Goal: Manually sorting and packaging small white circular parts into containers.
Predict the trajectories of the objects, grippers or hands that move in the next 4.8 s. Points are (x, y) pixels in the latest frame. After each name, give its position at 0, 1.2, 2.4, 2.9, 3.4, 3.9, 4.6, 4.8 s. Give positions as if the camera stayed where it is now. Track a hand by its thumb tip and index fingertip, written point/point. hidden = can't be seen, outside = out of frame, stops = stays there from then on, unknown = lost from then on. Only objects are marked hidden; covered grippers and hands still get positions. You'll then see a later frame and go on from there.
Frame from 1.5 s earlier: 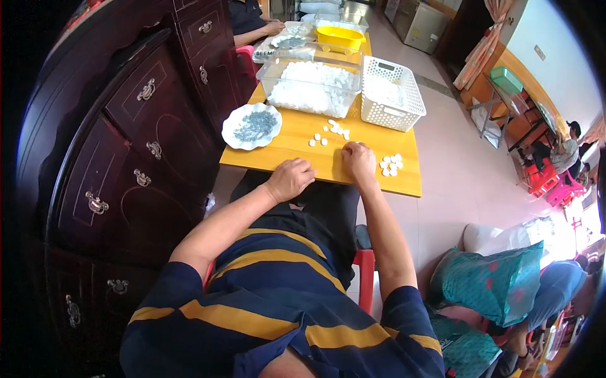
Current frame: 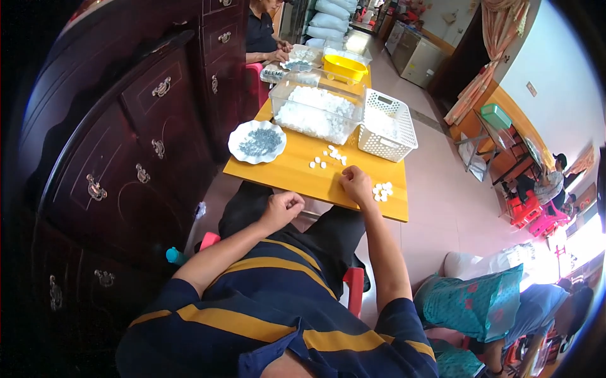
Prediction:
white round plastic cap: (312, 164) (312, 164) (312, 164) (312, 164) (312, 164) (317, 161) (314, 178) (317, 184)
small white plastic part: hidden (318, 194) (314, 197) (338, 189) (338, 189) (338, 189) (335, 190) (332, 190)
left hand: (302, 205)/(301, 205) (313, 192)/(313, 196) (311, 194)/(309, 196) (304, 170)/(302, 160) (310, 164)/(309, 161) (317, 164)/(315, 160) (314, 181)/(317, 177) (317, 189)/(321, 183)
right hand: (342, 178)/(345, 177) (322, 196)/(319, 192) (317, 198)/(317, 195) (338, 190)/(339, 185) (339, 191)/(338, 187) (339, 191)/(338, 187) (337, 191)/(336, 187) (333, 191)/(333, 188)

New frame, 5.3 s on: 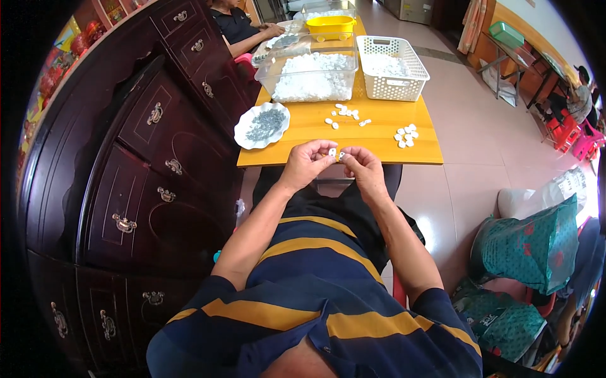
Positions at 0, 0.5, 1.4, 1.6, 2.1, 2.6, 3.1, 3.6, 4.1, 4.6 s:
white round plastic cap: (332, 152) (333, 153) (335, 158) (335, 160) (337, 160) (339, 161) (346, 157) (396, 142) hidden hidden
left hand: (333, 158)/(336, 147) (333, 158)/(336, 147) (335, 161)/(339, 152) (336, 164)/(341, 156) (340, 164)/(339, 149) (340, 163)/(339, 153) (348, 161)/(347, 149) (342, 135)/(340, 120) (347, 133)/(346, 123) (343, 164)/(340, 149)
right hand: (344, 155)/(343, 152) (346, 156)/(342, 155) (342, 158)/(340, 157) (340, 159)/(337, 161) (343, 157)/(338, 161) (344, 158)/(339, 161) (353, 152)/(348, 157) (399, 138)/(403, 140) (371, 124)/(371, 121) (362, 129)/(366, 127)

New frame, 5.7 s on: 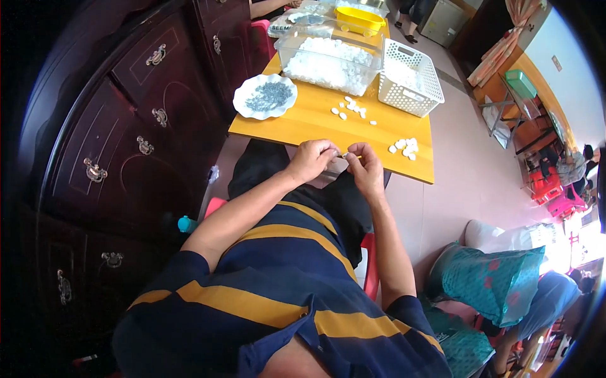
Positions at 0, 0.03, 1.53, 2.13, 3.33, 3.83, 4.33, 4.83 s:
white round plastic cap: (334, 111) (334, 111) (334, 111) (334, 111) (324, 146) (330, 168) (343, 179) (356, 191)
small white plastic part: (346, 156) (345, 155) (340, 158) (352, 152) (346, 158) (359, 157) (362, 151) (364, 152)
left hand: (335, 153)/(336, 155) (335, 152)/(336, 155) (335, 151)/(332, 151) (329, 118)/(331, 106) (321, 142)/(325, 141) (328, 160)/(335, 163) (358, 182)/(360, 182) (355, 192)/(359, 188)
right hand: (348, 155)/(350, 151) (348, 155)/(350, 152) (342, 157)/(344, 155) (351, 151)/(352, 150) (346, 157)/(348, 155) (357, 155)/(358, 154) (362, 150)/(365, 150) (365, 150)/(365, 149)

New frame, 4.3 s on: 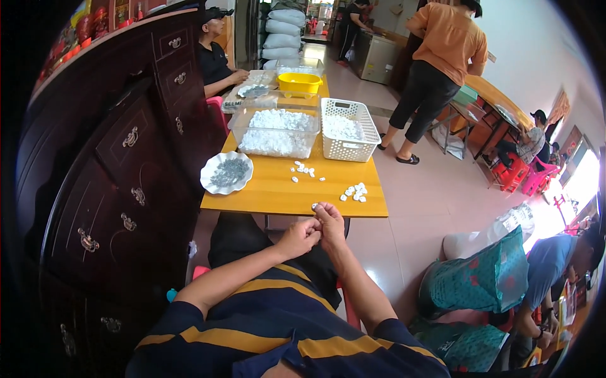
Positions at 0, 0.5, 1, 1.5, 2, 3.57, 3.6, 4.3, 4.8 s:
white round plastic cap: (304, 233) (318, 241) (297, 212) (293, 212) (293, 213) (292, 219) stops
small white plastic part: (314, 206) (316, 207) (308, 210) (299, 217) (298, 220) stops
left hand: (320, 233)/(321, 232) (318, 242)/(321, 238) (296, 217)/(298, 208) (292, 216)/(295, 207) (291, 217)/(295, 208) (293, 222)/(295, 211) stops
right hand: (317, 205)/(320, 204) (319, 204)/(320, 204) (313, 210)/(313, 208) (302, 215)/(303, 213) (301, 218)/(301, 216) (300, 215)/(296, 219) stops

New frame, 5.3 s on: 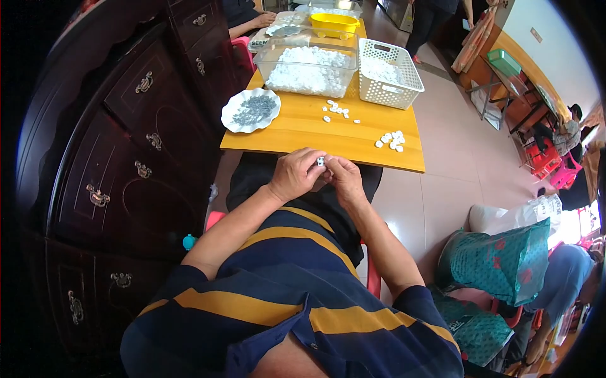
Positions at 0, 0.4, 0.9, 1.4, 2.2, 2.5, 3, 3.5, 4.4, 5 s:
white round plastic cap: (321, 162) (320, 161) (321, 159) (326, 162) (390, 149) (386, 155) stops
small white plastic part: (357, 121) (357, 121) (357, 121) (357, 121) (357, 121) (357, 121) (357, 121) (348, 133) (329, 159) (327, 161)
left hand: (322, 166)/(323, 156) (321, 163)/(321, 156) (320, 164)/(323, 155) (325, 163)/(327, 157) (330, 123)/(328, 116) (331, 119)/(328, 117) (322, 124)/(320, 123) (305, 136)/(305, 134) (318, 157)/(321, 156) (319, 155)/(319, 148)
right hand: (327, 157)/(324, 164) (327, 158)/(323, 164) (328, 158)/(321, 166) (333, 158)/(324, 165) (397, 146)/(398, 148) (396, 140)/(399, 138) (365, 123)/(368, 121) (355, 120)/(359, 120) (335, 158)/(332, 158) (331, 160)/(333, 155)

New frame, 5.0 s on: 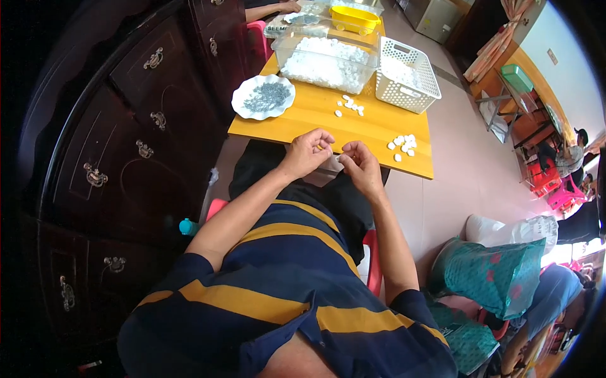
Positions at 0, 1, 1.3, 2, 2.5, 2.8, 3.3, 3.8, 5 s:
white round plastic cap: (338, 113) (338, 113) (338, 113) hidden hidden hidden hidden (323, 143) (332, 156)
small white plastic part: (338, 158) (335, 156) (337, 154) hidden hidden hidden hidden (334, 153) (348, 165)
left hand: (331, 150)/(331, 144) (333, 153)/(335, 148) (333, 150)/(336, 139) (328, 113)/(332, 107) (327, 112)/(322, 109) (326, 116)/(322, 113) (318, 125)/(319, 123) (323, 144)/(325, 139) (332, 161)/(337, 156)
right hand: (342, 156)/(344, 152) (336, 157)/(343, 157) (338, 155)/(345, 155) (337, 143)/(338, 140) (342, 142)/(346, 138) (343, 141)/(347, 139) (343, 142)/(346, 139) (338, 153)/(342, 149) (351, 164)/(353, 162)

